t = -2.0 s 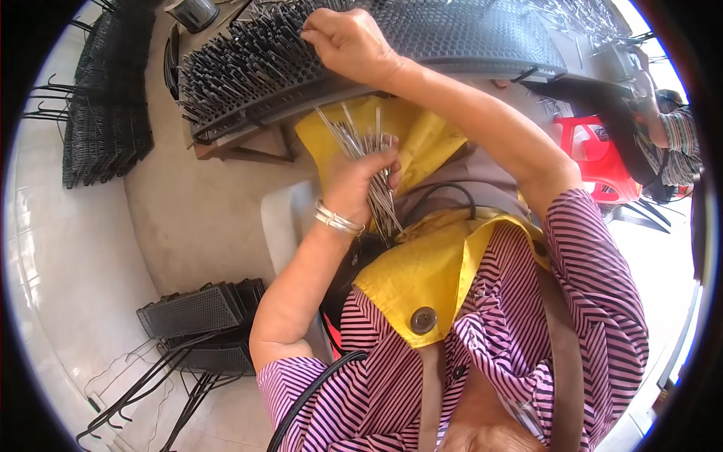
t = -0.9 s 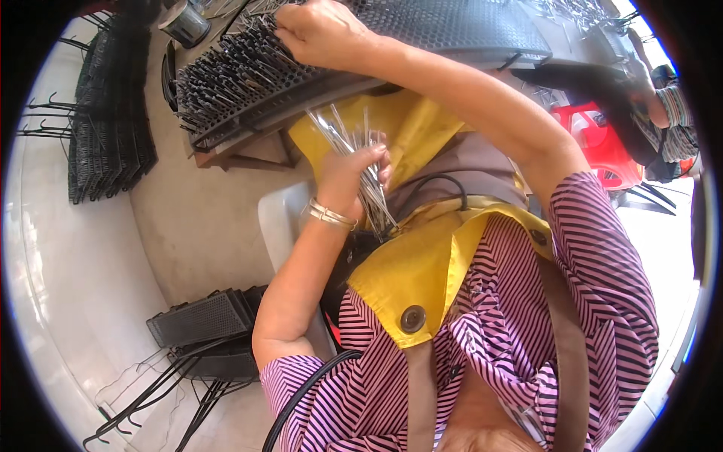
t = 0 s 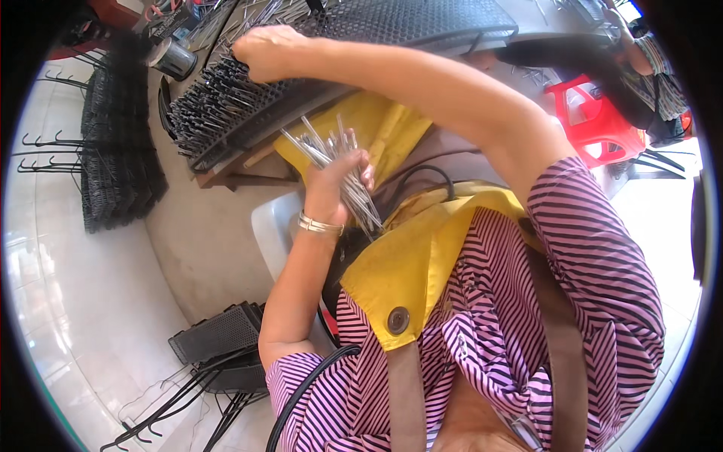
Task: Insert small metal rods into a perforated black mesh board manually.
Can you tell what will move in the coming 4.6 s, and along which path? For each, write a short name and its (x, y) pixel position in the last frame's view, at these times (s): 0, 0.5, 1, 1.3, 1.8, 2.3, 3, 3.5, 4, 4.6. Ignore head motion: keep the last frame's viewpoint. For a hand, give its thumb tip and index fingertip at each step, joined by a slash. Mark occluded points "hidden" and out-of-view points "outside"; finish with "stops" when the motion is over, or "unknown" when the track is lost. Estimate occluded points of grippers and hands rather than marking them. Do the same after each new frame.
large bundle of metal rods: (343, 176) (353, 189) (344, 191) (349, 178) (307, 180) (306, 177) (303, 174) (318, 175) (316, 176) (314, 181)
thin metal rod: hidden hidden hidden (328, 149) (279, 79) hidden hidden hidden hidden hidden
small bunch of metal rods: hidden hidden hidden hidden hidden hidden hidden (339, 160) (345, 158) (296, 54)
left hand: (356, 152)/(356, 136) (367, 175)/(369, 159) (366, 186)/(363, 176) (368, 176)/(367, 173) (322, 167)/(323, 164) (316, 166)/(318, 162) (315, 160)/(316, 151) (333, 165)/(327, 151) (337, 168)/(330, 157) (321, 165)/(326, 163)
right hand: (253, 70)/(250, 64) (302, 139)/(309, 141) (323, 106)/(319, 123) (308, 124)/(308, 128) (275, 52)/(275, 47) (244, 67)/(241, 63) (305, 160)/(318, 159) (330, 145)/(332, 144) (331, 134)/(333, 135) (307, 19)/(307, 19)

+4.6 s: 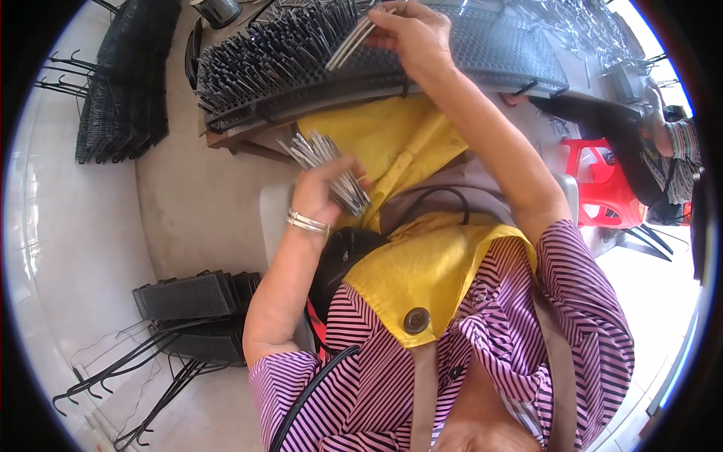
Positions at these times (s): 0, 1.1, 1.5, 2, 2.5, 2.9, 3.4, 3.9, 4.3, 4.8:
large bundle of metal rods: (331, 172) (332, 171) (331, 169) (342, 172) (354, 178) (339, 175) (341, 177) (343, 176) stops
small bunch of metal rods: hidden hidden hidden hidden (375, 160) (381, 159) (356, 64) (334, 45) (318, 60) hidden
left hand: (342, 158)/(347, 157) (346, 157)/(350, 158) (346, 157)/(351, 159) (361, 165)/(367, 156) (374, 177)/(374, 158) (364, 175)/(365, 165) (356, 169)/(359, 162) stops
right hand: (376, 10)/(376, 10) (310, 36)/(315, 36) (305, 36)/(307, 34) (355, 155)/(355, 158) (373, 147)/(376, 152) (379, 141)/(379, 142) (383, 31)/(379, 32) (346, 22)/(343, 21) (328, 39)/(324, 36) (294, 44)/(311, 43)

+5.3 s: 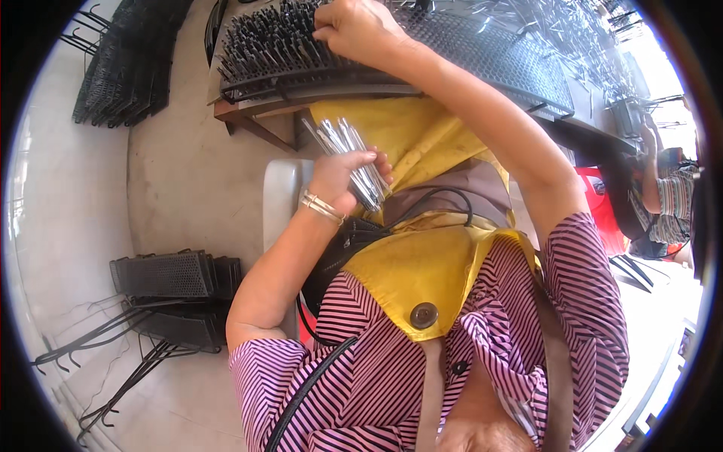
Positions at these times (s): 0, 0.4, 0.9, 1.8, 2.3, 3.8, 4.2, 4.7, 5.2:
large bundle of metal rods: (354, 162) (355, 160) (371, 170) (376, 177) (388, 150) (413, 146) (415, 150) (415, 145) (406, 133)
small bunch of metal rods: hidden hidden (393, 160) (444, 37) outside hidden hidden hidden hidden
left hand: (370, 155)/(373, 151) (370, 155)/(375, 148) (391, 167)/(398, 154) (393, 177)/(396, 173) (408, 147)/(408, 147) (437, 152)/(438, 155) (438, 155)/(440, 158) (436, 147)/(438, 146) (430, 133)/(429, 132)
right hand: (323, 28)/(332, 27) (362, 94)/(375, 92) (388, 146)/(392, 155) (460, 20)/(457, 26) outside/(445, 4) (425, 1)/outside (418, 16)/(420, 11) (397, 2)/outside outside

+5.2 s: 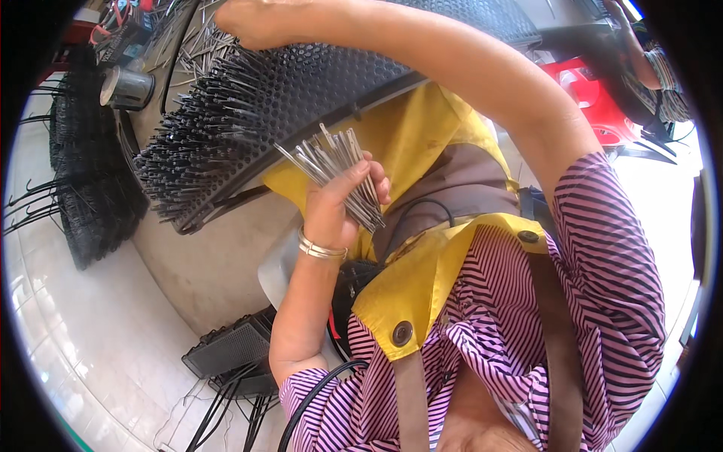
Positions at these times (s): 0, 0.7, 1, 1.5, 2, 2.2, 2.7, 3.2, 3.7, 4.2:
large bundle of metal rods: (341, 175) (332, 179) (336, 179) (336, 182) (326, 185) stops
small bunch of metal rods: hidden hidden hidden (369, 157) (369, 35) (363, 20) (358, 23) (355, 133) (354, 143) (347, 142)
left hand: (363, 164)/(365, 156) (357, 167)/(360, 166) (365, 171)/(364, 168) (365, 170)/(369, 156) (349, 168)/(360, 165) (351, 170)/(363, 169) (352, 172)/(364, 171) (345, 164)/(355, 154) (357, 171)/(360, 159) (354, 168)/(358, 159)
right hand: (235, 31)/(233, 26) (335, 132)/(334, 92) (345, 138)/(340, 95) (358, 151)/(359, 145) outside outside outside (337, 117)/(336, 111) (349, 136)/(335, 107) (364, 157)/(345, 134)

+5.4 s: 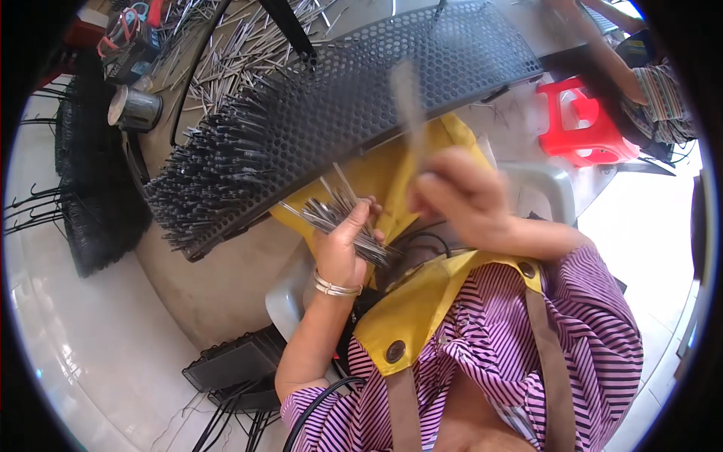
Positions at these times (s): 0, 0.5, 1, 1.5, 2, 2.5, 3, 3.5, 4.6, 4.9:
large bundle of metal rods: (345, 224) (340, 216) (327, 213) (335, 203) (339, 214) (357, 213) (363, 212) (385, 218) (348, 204) (343, 206)
small bunch of metal rods: (410, 113) (376, 125) (352, 186) (366, 190) (363, 173) hidden hidden hidden hidden hidden
left hand: (358, 207)/(357, 200) (358, 198)/(362, 198) (353, 200)/(349, 191) (362, 203)/(359, 194) (359, 202)/(363, 201) (373, 194)/(378, 202) (382, 198)/(385, 206) (403, 219)/(402, 219) (374, 197)/(374, 199) (369, 199)/(370, 199)
right hand: (414, 187)/(418, 191) (412, 155)/(420, 171) (378, 223)/(387, 237) (373, 213)/(379, 226) (381, 202)/(375, 198) (106, 62)/(111, 63) (171, 108)/(172, 108) (397, 188)/(395, 178) (304, 34)/(302, 24) (293, 45)/(286, 46)

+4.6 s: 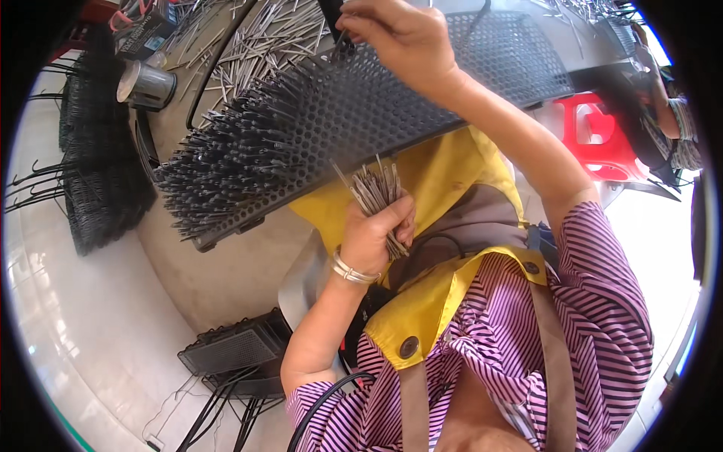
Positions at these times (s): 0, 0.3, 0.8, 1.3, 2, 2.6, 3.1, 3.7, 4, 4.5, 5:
small bunch of metal rods: hidden hidden hidden (405, 191) (411, 182) (374, 52) (359, 37) (321, 46) (306, 53) hidden hidden
left hand: (409, 199)/(407, 201) (405, 201)/(404, 201) (397, 200)/(400, 201) (406, 205)/(408, 192) (391, 193)/(402, 188) stops
right hand: (357, 18)/(357, 7) (344, 27)/(337, 27) (344, 82)/(359, 73) (399, 177)/(402, 165) (406, 178)/(403, 169) (389, 20)/(392, 20) (354, 29)/(356, 25) (325, 42)/(338, 36) (316, 45)/(320, 41) (334, 35)/(324, 36) (359, 64)/(373, 62)

